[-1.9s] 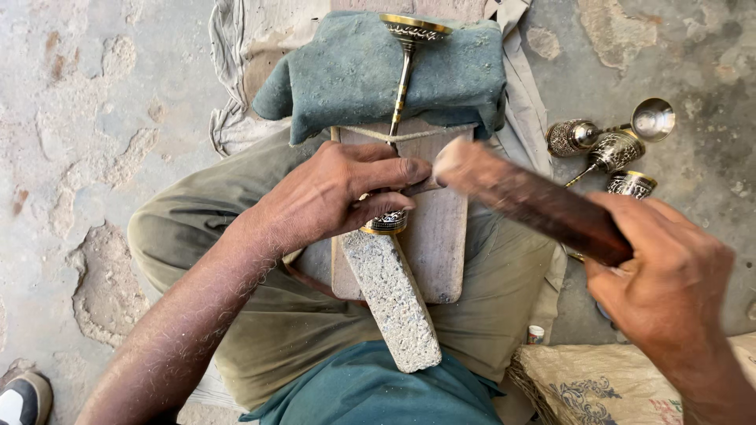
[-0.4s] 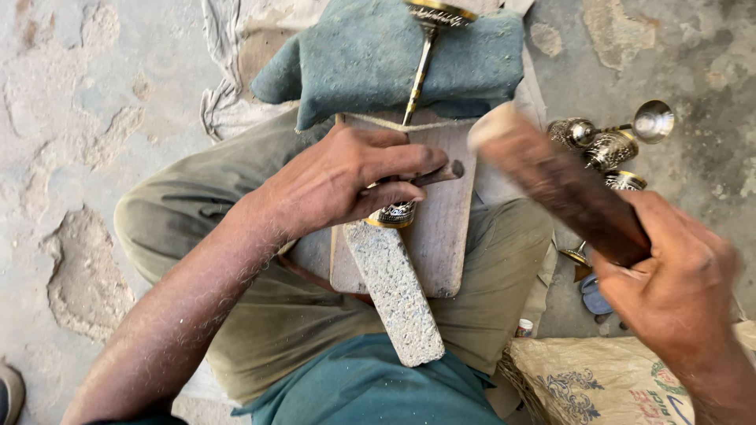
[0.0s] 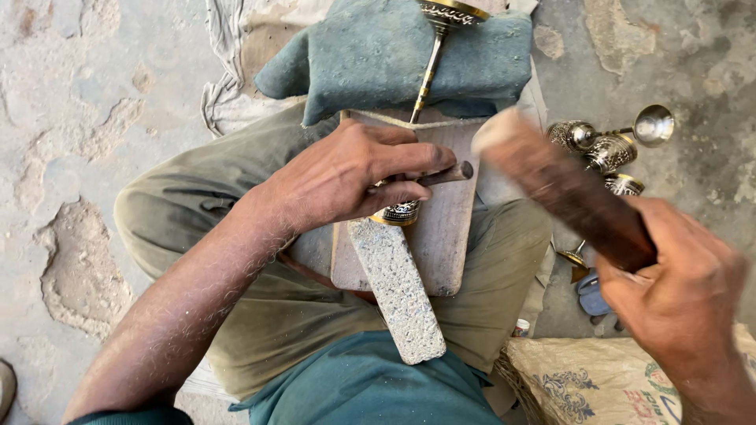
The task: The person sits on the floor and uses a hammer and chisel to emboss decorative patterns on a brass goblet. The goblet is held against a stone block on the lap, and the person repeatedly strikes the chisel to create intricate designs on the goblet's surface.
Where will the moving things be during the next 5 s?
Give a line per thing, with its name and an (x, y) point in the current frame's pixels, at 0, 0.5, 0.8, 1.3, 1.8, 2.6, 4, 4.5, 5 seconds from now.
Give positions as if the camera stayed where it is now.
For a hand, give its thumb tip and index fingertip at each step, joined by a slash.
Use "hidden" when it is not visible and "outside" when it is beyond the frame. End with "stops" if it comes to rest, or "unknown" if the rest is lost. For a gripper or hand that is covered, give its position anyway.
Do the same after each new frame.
wooden mallet stick: (569, 195) (606, 284) (666, 229) (547, 163) (511, 152) (527, 140) (628, 128) (536, 131) (544, 103)
small metal chisel: (435, 177) (370, 157) (384, 159) (364, 162) (388, 167) (397, 165) (404, 171) (391, 156) (397, 156)
left hand: (427, 202)/(446, 158) (384, 183)/(373, 142) (392, 193)/(380, 148) (391, 182)/(362, 163) (401, 187)/(385, 151) (408, 188)/(393, 161) (410, 199)/(409, 155) (411, 178)/(391, 147) (410, 180)/(399, 141)
right hand: (594, 243)/(618, 218) (487, 254)/(518, 236) (577, 251)/(603, 228) (629, 227)/(623, 166) (631, 208)/(619, 138) (611, 214)/(609, 155) (622, 215)/(627, 164) (641, 196)/(635, 142) (624, 198)/(628, 151)

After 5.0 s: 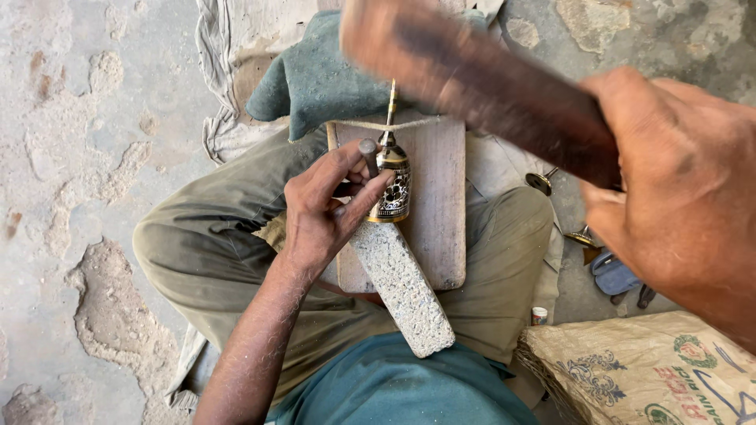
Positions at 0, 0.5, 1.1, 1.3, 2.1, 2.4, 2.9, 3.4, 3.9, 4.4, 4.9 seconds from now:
wooden mallet stick: (490, 92) (493, 144) (503, 156) (518, 143) (531, 133) (629, 105) (525, 110) (525, 152) (530, 136) (576, 121) (679, 115)
small metal chisel: (371, 159) (378, 163) (384, 167) (386, 162) (388, 162) (384, 148) (391, 151) (399, 158) (402, 159) (406, 160) (407, 151)
left hand: (387, 180)/(370, 145) (390, 185)/(377, 143) (394, 192)/(388, 147) (392, 192)/(389, 148) (394, 194)/(389, 152) (397, 180)/(386, 138) (400, 182)/(396, 133) (404, 188)/(401, 137) (404, 189)/(407, 142) stops
right hand: (577, 170)/(572, 125) (583, 180)/(576, 133) (581, 191)/(582, 148) (584, 188)/(585, 151) (598, 202)/(587, 159) (591, 185)/(596, 133) (587, 175)/(597, 141) (588, 191)/(589, 164) (585, 201)/(597, 173) (589, 200)/(600, 182) (598, 181)/(609, 183)

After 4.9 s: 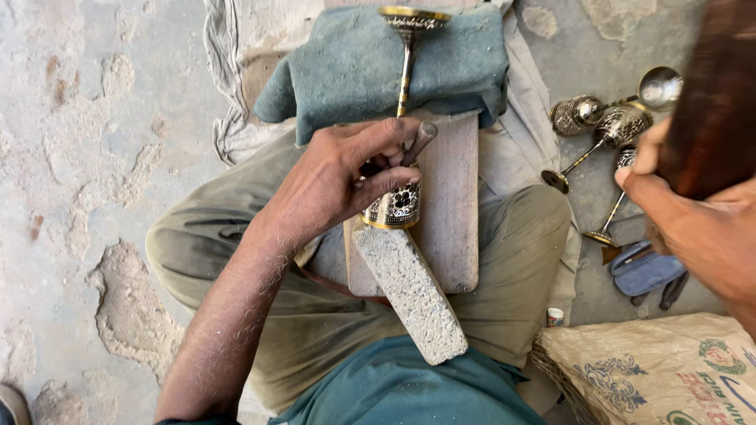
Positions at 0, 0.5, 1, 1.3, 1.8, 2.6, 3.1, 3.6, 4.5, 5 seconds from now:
wooden mallet stick: (715, 100) (560, 105) (525, 122) (505, 104) (661, 45) (490, 71) (375, 123) (564, 192) (696, 300) (552, 270)
small metal chisel: (417, 145) (401, 145) (388, 163) (376, 163) (354, 162) (324, 191) (347, 191) (408, 194) (435, 217) (435, 227)
engraved brass goblet: (402, 113) (402, 113) (402, 113) (402, 113) (402, 113) (402, 113) (383, 186) (398, 141) stops
left hand: (415, 183)/(418, 134) (409, 179)/(404, 126) (400, 185)/(384, 144) (391, 183)/(370, 147) (382, 176)/(344, 144) (351, 200)/(331, 183) (360, 204)/(351, 177) (405, 220)/(411, 184) (416, 233)/(459, 213) (410, 229)/(451, 217)
right hand: (622, 173)/(634, 175) (645, 173)/(646, 149) (653, 154)/(636, 113) (660, 103)/(645, 80) (571, 123)/(586, 70) (495, 170)/(508, 133) (395, 187)/(427, 156) (516, 270)/(541, 234) (554, 301)/(596, 278) (545, 300)/(562, 295)

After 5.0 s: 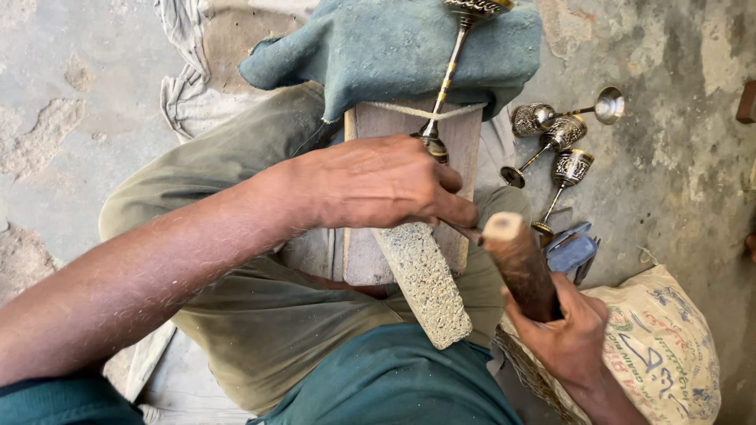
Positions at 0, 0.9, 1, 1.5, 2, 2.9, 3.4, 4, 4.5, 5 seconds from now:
wooden mallet stick: (522, 269) (535, 270) (585, 285) (666, 297) (622, 284) (611, 275) (504, 293) (483, 338) stops
small metal chisel: (461, 228) (460, 216) (464, 221) (464, 216) (459, 212) (455, 217) (385, 119) (358, 143) (337, 143) (315, 143)
engraved brass goblet: (430, 136) (430, 136) (430, 136) (430, 136) (430, 136) (430, 136) (430, 136) (400, 132) (409, 112) (390, 116)
speckled stone block: (423, 283) (423, 283) (423, 283) (423, 283) (423, 283) (423, 283) (423, 283) (409, 284) (413, 270) (424, 293)
left hand: (433, 229)/(477, 219) (440, 227)/(488, 212) (438, 228)/(486, 215) (437, 229)/(486, 212) (436, 223)/(482, 204) (430, 226)/(474, 208) (392, 152)/(386, 107) (418, 176)/(387, 130) (422, 162)/(385, 110) (364, 168)/(335, 127)
right hand: (517, 296)/(530, 290) (529, 308)/(560, 289) (528, 307)/(557, 292) (538, 304)/(570, 289) (539, 304)/(564, 289) (548, 295)/(568, 289) (484, 303)/(500, 285) (391, 317)/(401, 294) (388, 303)/(395, 276) (490, 238)/(497, 203)

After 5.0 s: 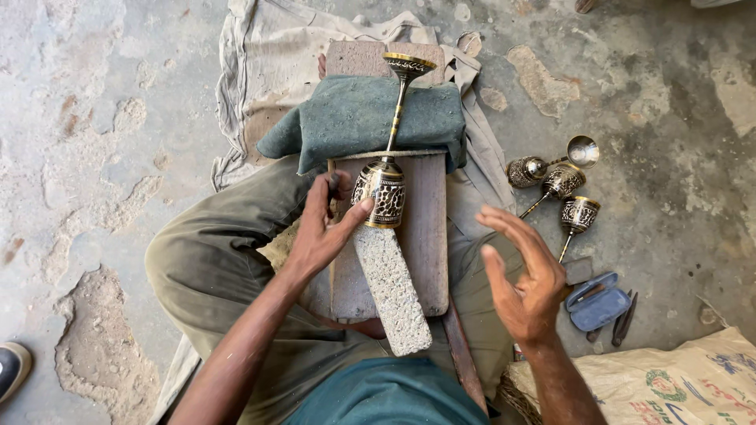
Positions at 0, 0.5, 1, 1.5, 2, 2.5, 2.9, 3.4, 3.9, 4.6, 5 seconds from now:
wooden mallet stick: (463, 354) (487, 313) (536, 226) (495, 216) (507, 217) (491, 234) (493, 234) (529, 228) (624, 250) (606, 200) (514, 206)
small metal chisel: (333, 189) (378, 165) (404, 182) (413, 193) (416, 196) (417, 202) (419, 203) (421, 205) (417, 192) (388, 168) (393, 178)
left hand: (370, 206)/(350, 178) (388, 192)/(375, 171) (403, 205)/(409, 169) (403, 212)/(418, 177) (405, 216)/(427, 181) (406, 218)/(431, 188) (408, 221)/(433, 191) (408, 220)/(435, 193) (408, 211)/(425, 178) (388, 193)/(378, 172) (389, 199)/(397, 162)
right hand: (485, 266)/(485, 232) (479, 325)/(502, 270) (504, 286)/(526, 253) (500, 265)/(519, 239) (493, 267)/(515, 250) (493, 275)/(512, 249) (494, 275)/(515, 249) (493, 280)/(515, 257) (529, 248)/(544, 250) (518, 264)/(540, 211) (515, 263)/(530, 192)

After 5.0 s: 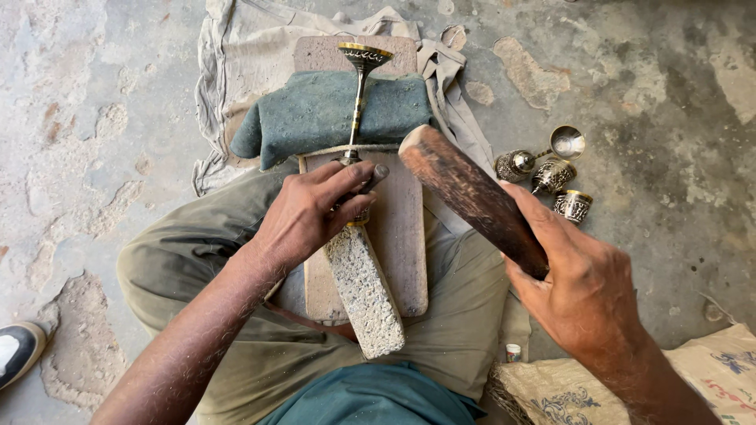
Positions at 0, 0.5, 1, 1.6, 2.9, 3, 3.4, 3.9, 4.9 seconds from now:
wooden mallet stick: (478, 201) (460, 201) (496, 179) (507, 188) (480, 216) (520, 196) (507, 227) (455, 180) (456, 190)
small metal chisel: (371, 179) (372, 185) (380, 187) (386, 190) (391, 194) (394, 194) (374, 172) (374, 174) (387, 178)
left hand: (369, 201)/(373, 163) (372, 203)/(376, 167) (376, 209)/(383, 172) (378, 212)/(388, 179) (383, 211)/(399, 178) (381, 213)/(396, 181) (375, 200)/(371, 168) (371, 199)/(378, 160) (377, 203)/(390, 170)
right hand: (507, 259)/(510, 182) (503, 244)/(502, 173) (503, 246)/(510, 188) (502, 254)/(518, 191) (501, 257)/(518, 197) (508, 264)/(520, 205) (438, 249)/(455, 226) (502, 223)/(510, 174) (491, 240)/(506, 192)

